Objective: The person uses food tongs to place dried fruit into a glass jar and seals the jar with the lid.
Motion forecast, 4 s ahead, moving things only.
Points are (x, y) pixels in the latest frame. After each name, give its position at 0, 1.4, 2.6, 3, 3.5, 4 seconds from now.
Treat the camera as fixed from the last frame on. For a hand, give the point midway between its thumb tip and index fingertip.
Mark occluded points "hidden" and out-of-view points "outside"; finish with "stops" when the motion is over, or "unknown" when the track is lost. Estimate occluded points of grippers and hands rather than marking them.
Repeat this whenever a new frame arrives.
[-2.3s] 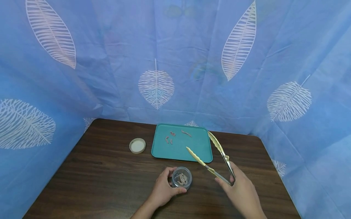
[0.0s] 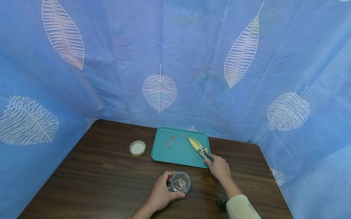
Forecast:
yellow-tipped metal tongs: (202, 151) (206, 172) (214, 197) (214, 198) (213, 188) (212, 171)
long dried fruit strip: (186, 137) (185, 147) (182, 173) (182, 177) hidden hidden
right hand: (211, 157) (215, 179) (225, 207) (225, 209) (225, 197) (221, 179)

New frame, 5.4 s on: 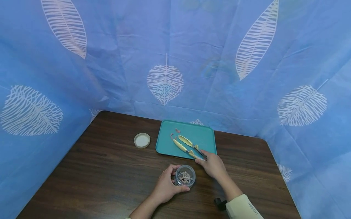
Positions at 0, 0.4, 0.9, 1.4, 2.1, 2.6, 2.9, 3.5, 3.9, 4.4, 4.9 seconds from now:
yellow-tipped metal tongs: (191, 150) (192, 150) (194, 150) (202, 159) (214, 185) (215, 182) (217, 164) (200, 146) (195, 145) (191, 148) (186, 149)
small dried fruit piece: (176, 138) (176, 138) (178, 137) (183, 142) (187, 165) hidden hidden hidden hidden hidden hidden
right hand: (202, 154) (202, 154) (203, 155) (212, 166) (227, 193) (228, 190) (228, 173) (211, 153) (204, 150) (201, 152) (196, 153)

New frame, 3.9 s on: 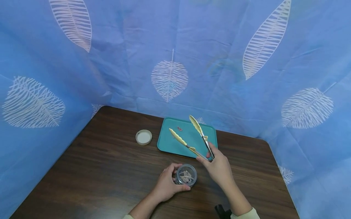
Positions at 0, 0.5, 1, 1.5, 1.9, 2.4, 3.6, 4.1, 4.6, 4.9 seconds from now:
yellow-tipped metal tongs: (197, 144) (193, 147) (188, 147) (187, 147) (189, 148) (196, 151) (209, 176) (213, 186) (214, 195) (215, 197)
curved dried fruit piece: (173, 134) (173, 134) (173, 134) (173, 133) (173, 133) (179, 132) (187, 150) (189, 159) (188, 168) (187, 173)
right hand: (207, 149) (203, 151) (198, 152) (197, 153) (199, 154) (205, 158) (219, 186) (223, 197) (223, 206) (224, 207)

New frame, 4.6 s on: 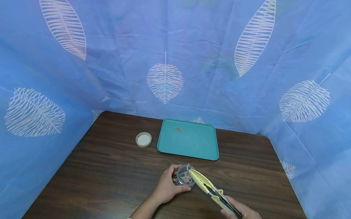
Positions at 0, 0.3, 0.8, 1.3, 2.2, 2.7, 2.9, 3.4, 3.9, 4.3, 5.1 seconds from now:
yellow-tipped metal tongs: (214, 193) (215, 195) (214, 182) (210, 171) (205, 149) (201, 146) (201, 146) (198, 144) (195, 142) (194, 140) (194, 139)
right hand: (223, 203) (224, 204) (226, 190) (221, 179) (215, 158) (210, 151) (209, 151) (206, 148) (203, 146) stops

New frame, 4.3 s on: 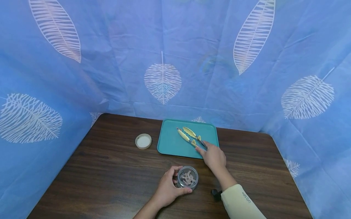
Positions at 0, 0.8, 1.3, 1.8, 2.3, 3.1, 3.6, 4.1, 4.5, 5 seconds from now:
yellow-tipped metal tongs: (195, 141) (194, 139) (196, 141) (201, 147) (203, 153) (211, 166) (212, 177) (216, 189) (218, 193) (217, 193)
curled dried fruit piece: (179, 130) (179, 129) (179, 129) (182, 132) (184, 136) (189, 147) (188, 158) (189, 168) (190, 171) hidden
right hand: (203, 144) (203, 144) (206, 146) (210, 153) (213, 159) (220, 174) (224, 186) (227, 199) stops

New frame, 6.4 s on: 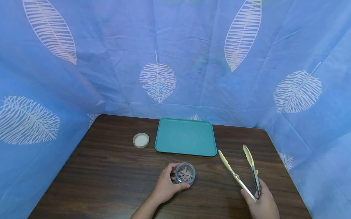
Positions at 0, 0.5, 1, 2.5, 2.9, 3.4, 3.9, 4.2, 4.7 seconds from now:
yellow-tipped metal tongs: (245, 173) (255, 176) (254, 178) (252, 180) stops
right hand: (256, 185) (265, 190) (264, 193) (265, 188) (250, 174) (221, 171) (193, 173) (190, 173) (189, 173)

